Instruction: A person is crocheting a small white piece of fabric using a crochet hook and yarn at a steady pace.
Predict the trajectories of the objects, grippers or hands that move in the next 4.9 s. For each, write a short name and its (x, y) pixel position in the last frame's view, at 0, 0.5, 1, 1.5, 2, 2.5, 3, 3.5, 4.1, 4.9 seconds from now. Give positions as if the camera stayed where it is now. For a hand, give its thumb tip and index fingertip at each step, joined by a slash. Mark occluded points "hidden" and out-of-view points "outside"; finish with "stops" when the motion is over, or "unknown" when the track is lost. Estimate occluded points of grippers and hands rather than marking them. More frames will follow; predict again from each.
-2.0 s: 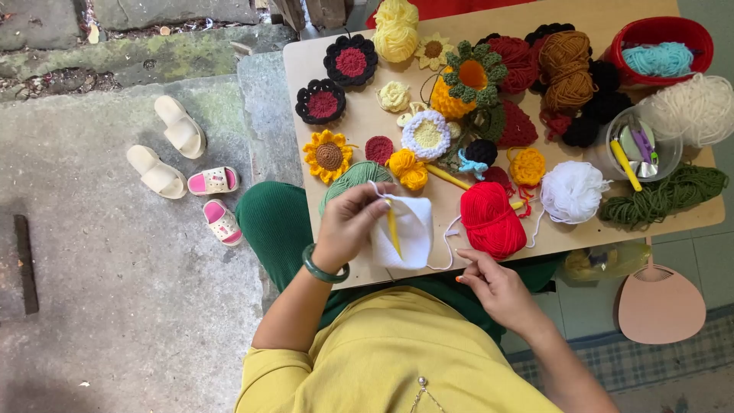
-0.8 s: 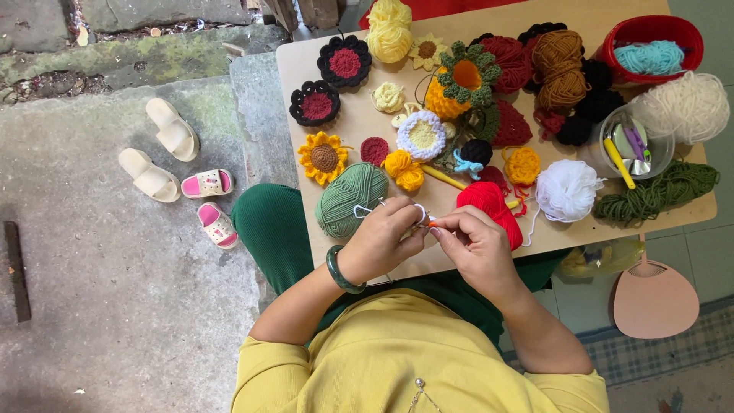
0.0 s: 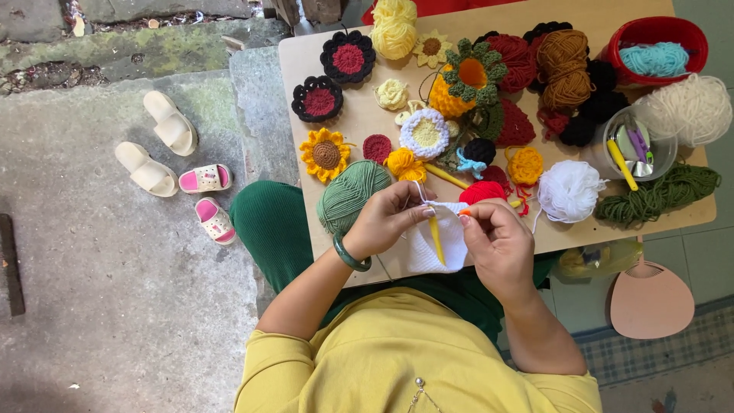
white crocheted fabric piece: (437, 239) (443, 206) (436, 241) (431, 237) (427, 230) (426, 230) (423, 239) (420, 240) (409, 251) (410, 253)
yellow-handled crochet hook: (436, 236) (437, 236) (438, 236) (433, 232) (437, 218) (449, 216) (457, 227) (459, 228) (452, 222) (453, 221)
small orange stitch marker: (464, 213) (456, 217) (454, 216) (453, 223) (424, 232) (451, 220) (458, 226) (461, 221) stops
left hand: (433, 211)/(431, 201) (437, 217)/(428, 215) (430, 211)/(425, 199) (426, 204)/(421, 194) (433, 204)/(429, 189) (434, 207)/(430, 182) (433, 210)/(432, 188) (432, 213)/(433, 189) (428, 223)/(434, 204) (430, 226)/(437, 201)
right hand: (467, 214)/(464, 214) (459, 220)/(457, 217) (459, 217)/(456, 218) (456, 224)/(457, 222) (425, 237)/(421, 233) (450, 222)/(447, 229) (458, 230)/(453, 232) (463, 224)/(456, 223) (462, 231)/(456, 234) (461, 226)/(455, 230)

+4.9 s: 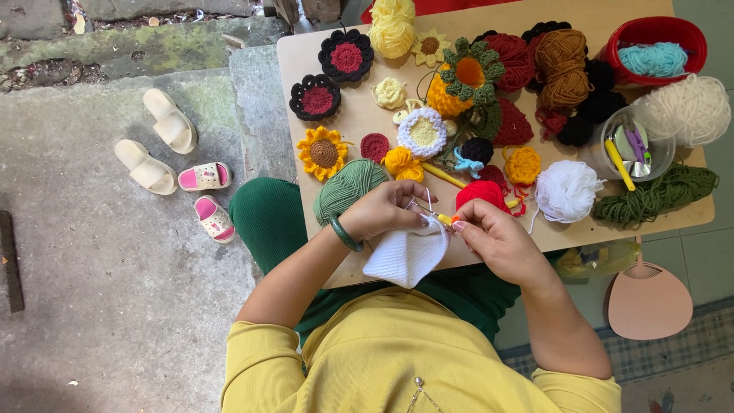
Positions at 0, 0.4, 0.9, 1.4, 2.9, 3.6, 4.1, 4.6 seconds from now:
right hand: (458, 227)/(452, 230) (459, 226)/(453, 229) (461, 223)/(455, 227) (453, 211)/(449, 214) (455, 214)/(451, 215) (459, 216)/(456, 218) stops

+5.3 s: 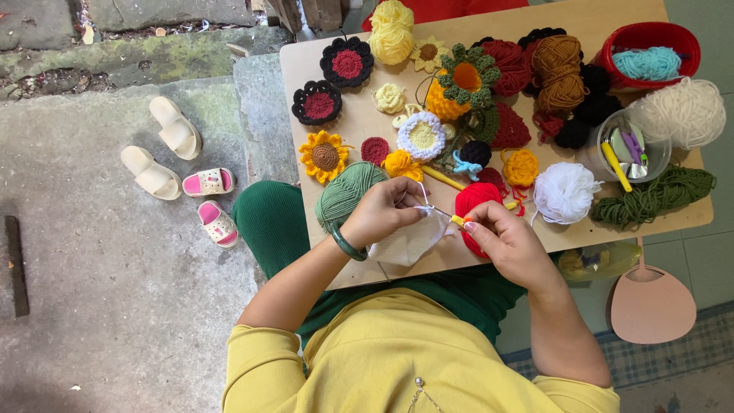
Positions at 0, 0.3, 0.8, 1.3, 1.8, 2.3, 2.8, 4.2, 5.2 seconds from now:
white crocheted fabric piece: (411, 239) (410, 237) (413, 239) (402, 238) (389, 239) (400, 233) (403, 232) (407, 245) (410, 242)
yellow-handled crochet hook: (460, 221) (464, 222) (472, 208) (429, 196) (434, 203) (437, 205) (443, 213) (450, 213) (457, 215)
left hand: (424, 215)/(426, 196) (424, 214)/(426, 194) (421, 211)/(425, 187) (407, 210)/(409, 181) (395, 216)/(397, 185) (405, 209)/(406, 178) (409, 207)/(406, 170) (415, 208)/(409, 161) (419, 208)/(413, 157)
right hand: (469, 223)/(462, 222) (474, 228)/(469, 225) (470, 214)/(469, 211) (428, 218)/(431, 209) (430, 217)/(430, 215) (442, 216)/(436, 201) (461, 200)/(452, 193) (426, 212)/(425, 201) (432, 211)/(438, 203)

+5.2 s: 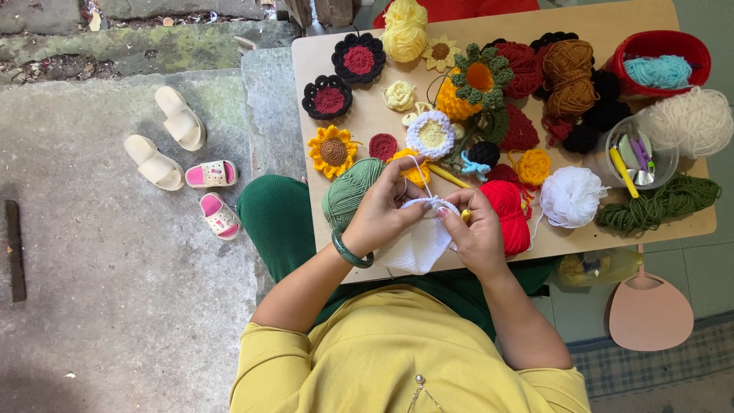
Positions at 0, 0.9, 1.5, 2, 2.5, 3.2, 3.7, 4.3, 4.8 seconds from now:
yellow-handled crochet hook: (466, 215) (466, 214) (467, 215) (467, 216) (475, 216) (495, 219) (494, 219) (467, 227) (469, 232)
left hand: (429, 206)/(424, 155) (429, 208)/(425, 156) (428, 207)/(424, 158) (431, 208)/(428, 160) (430, 207)/(436, 193) (430, 211)/(436, 198) (432, 213)/(439, 199) (438, 218)/(446, 175) (438, 212)/(428, 145)
right hand: (441, 210)/(446, 202) (442, 211)/(447, 204) (448, 208)/(450, 205) (448, 210)/(449, 206) (462, 220)/(458, 204) (474, 221)/(457, 204) (473, 221)/(457, 203) (465, 226)/(451, 194) (460, 222)/(446, 196)

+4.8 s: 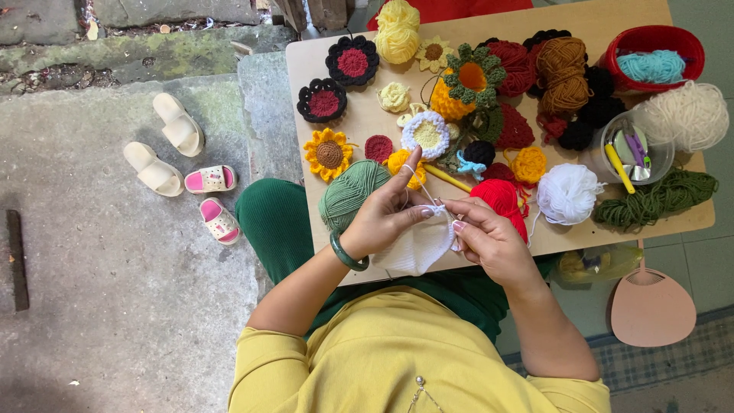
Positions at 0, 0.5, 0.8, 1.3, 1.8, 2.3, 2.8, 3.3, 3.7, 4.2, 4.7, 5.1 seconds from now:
white crocheted fabric piece: (417, 243) (415, 245) (415, 245) (415, 245) (415, 243) (413, 243) (414, 253) (415, 252) (439, 298) (429, 262) (417, 258) (418, 233)
yellow-handled crochet hook: (464, 232) (465, 239) (466, 239) (466, 239) (460, 233) (458, 231) (460, 233) (465, 237) (475, 251) (476, 231) (459, 228) (452, 221)
left hand: (432, 213)/(421, 146) (432, 218)/(421, 147) (433, 218)/(420, 146) (434, 219)/(421, 147) (432, 222)/(418, 148) (432, 224)/(415, 149) (428, 226)/(421, 150) (436, 229)/(427, 149) (415, 231)/(397, 229) (421, 231)/(434, 213) (429, 224)/(439, 191) (432, 213)/(441, 191)
right hand: (455, 222)/(441, 197) (456, 224)/(441, 199) (456, 226)/(442, 203) (457, 225)/(443, 204) (454, 226)/(442, 204) (451, 227)/(442, 204) (454, 232)/(442, 212) (438, 239)/(437, 229) (455, 265)/(459, 271) (455, 240)/(454, 247) (456, 235)/(451, 222) (455, 223)/(453, 216)

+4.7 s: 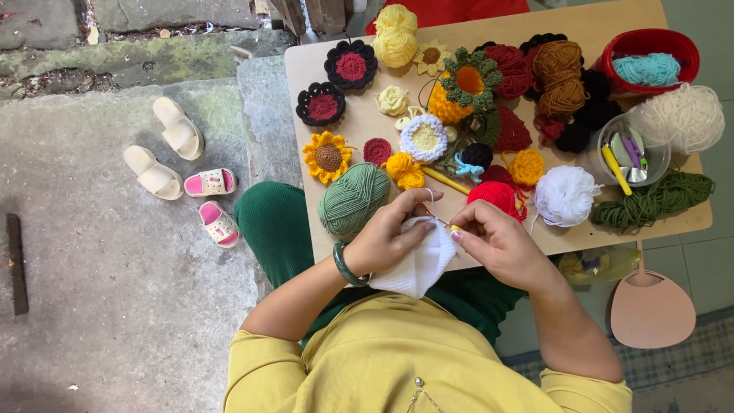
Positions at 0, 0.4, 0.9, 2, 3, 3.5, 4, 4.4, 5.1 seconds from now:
white crocheted fabric piece: (416, 259) (417, 234) (420, 239) (402, 257) (416, 258) (416, 261) (413, 265) (419, 235) (427, 234)
yellow-handled crochet hook: (458, 229) (451, 223) (454, 218) (470, 234) (457, 228) (463, 235) (464, 238) (473, 233) (452, 214)
left hand: (428, 226)/(438, 193) (431, 215)/(440, 193) (438, 212)/(439, 179) (428, 233)/(438, 206) (432, 219)/(439, 194) (433, 229)/(443, 207) (434, 231)/(442, 210) (434, 222)/(442, 205) (437, 207)/(431, 176)
right hand: (455, 236)/(450, 224) (455, 225)/(452, 218) (452, 222)/(461, 209) (471, 235)/(467, 229) (455, 231)/(445, 210) (460, 238)/(446, 222) (475, 243)/(449, 230) (469, 243)/(447, 224) (447, 214)/(444, 193)

